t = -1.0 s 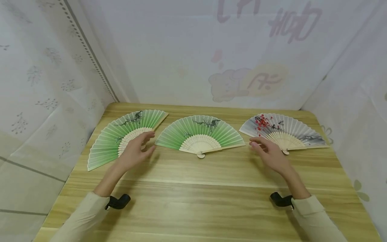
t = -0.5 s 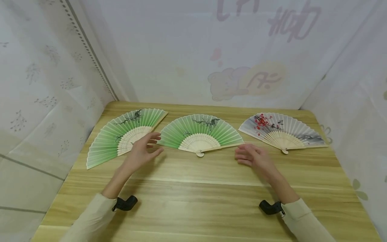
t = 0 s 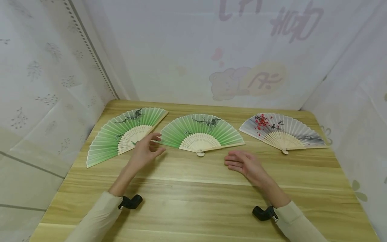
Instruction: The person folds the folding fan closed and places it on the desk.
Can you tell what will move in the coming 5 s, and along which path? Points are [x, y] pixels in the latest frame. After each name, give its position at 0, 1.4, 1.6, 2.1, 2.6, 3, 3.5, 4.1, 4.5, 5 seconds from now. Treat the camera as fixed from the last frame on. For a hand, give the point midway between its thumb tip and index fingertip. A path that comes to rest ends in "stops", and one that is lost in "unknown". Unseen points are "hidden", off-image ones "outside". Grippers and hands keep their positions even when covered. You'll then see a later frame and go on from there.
right hand: [227, 153] [215, 152] [214, 152] [212, 151] [212, 151] [210, 150] stops

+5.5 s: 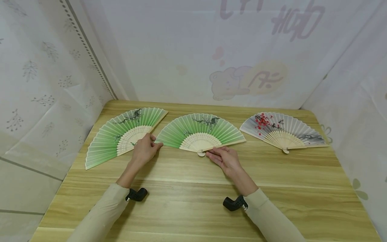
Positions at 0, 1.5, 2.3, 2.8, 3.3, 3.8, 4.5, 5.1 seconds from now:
green folding fan: [201, 132] [206, 123] [213, 121] [215, 119] [213, 117] [211, 116] stops
left hand: [152, 143] [155, 136] [162, 132] [164, 129] [161, 127] [159, 125] [159, 120] [161, 119]
right hand: [209, 148] [216, 142] [224, 142] [225, 140] [224, 137] [223, 138] [219, 137] [219, 138]

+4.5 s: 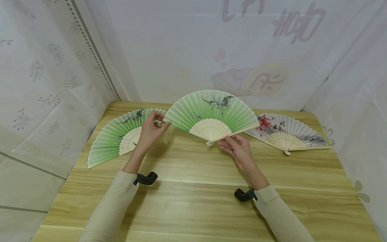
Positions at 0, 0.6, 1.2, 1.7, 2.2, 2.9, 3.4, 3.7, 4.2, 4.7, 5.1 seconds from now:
green folding fan: [211, 116] [211, 118] [211, 119] [210, 120] [208, 121] [207, 124] [206, 125] [206, 126] [205, 128] stops
left hand: [162, 120] [163, 119] [163, 119] [165, 118] [164, 117] [166, 117] [168, 115] [170, 114] [172, 113] stops
right hand: [221, 138] [220, 138] [219, 139] [218, 139] [216, 140] [214, 141] [212, 141] [211, 142] [210, 143] stops

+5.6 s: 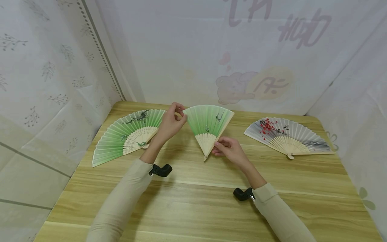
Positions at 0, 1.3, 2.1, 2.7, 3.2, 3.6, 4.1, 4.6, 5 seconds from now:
left hand: [180, 113] [184, 112] [189, 111] [192, 110] stops
right hand: [209, 146] [206, 145] [203, 145] stops

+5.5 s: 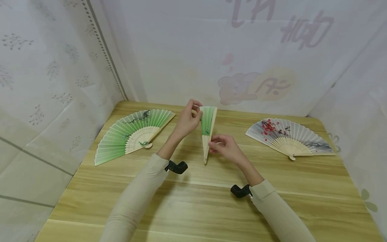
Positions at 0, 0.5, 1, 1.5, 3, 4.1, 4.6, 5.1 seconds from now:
left hand: [197, 109] [197, 111] [197, 113] [197, 112] [198, 111] [199, 113] [197, 112] [201, 120]

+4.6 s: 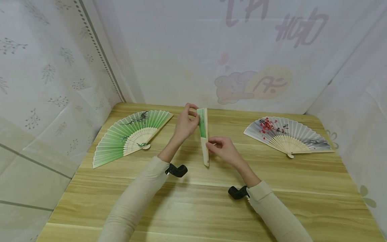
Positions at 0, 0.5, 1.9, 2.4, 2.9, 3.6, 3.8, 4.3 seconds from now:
green folding fan: [204, 136] [207, 135] [212, 138] [213, 139] [211, 141] [211, 143] stops
left hand: [194, 112] [198, 120] [205, 141] [205, 142] [204, 145] [205, 147] stops
right hand: [201, 144] [203, 142] [210, 142] [210, 143] [208, 145] [208, 147] stops

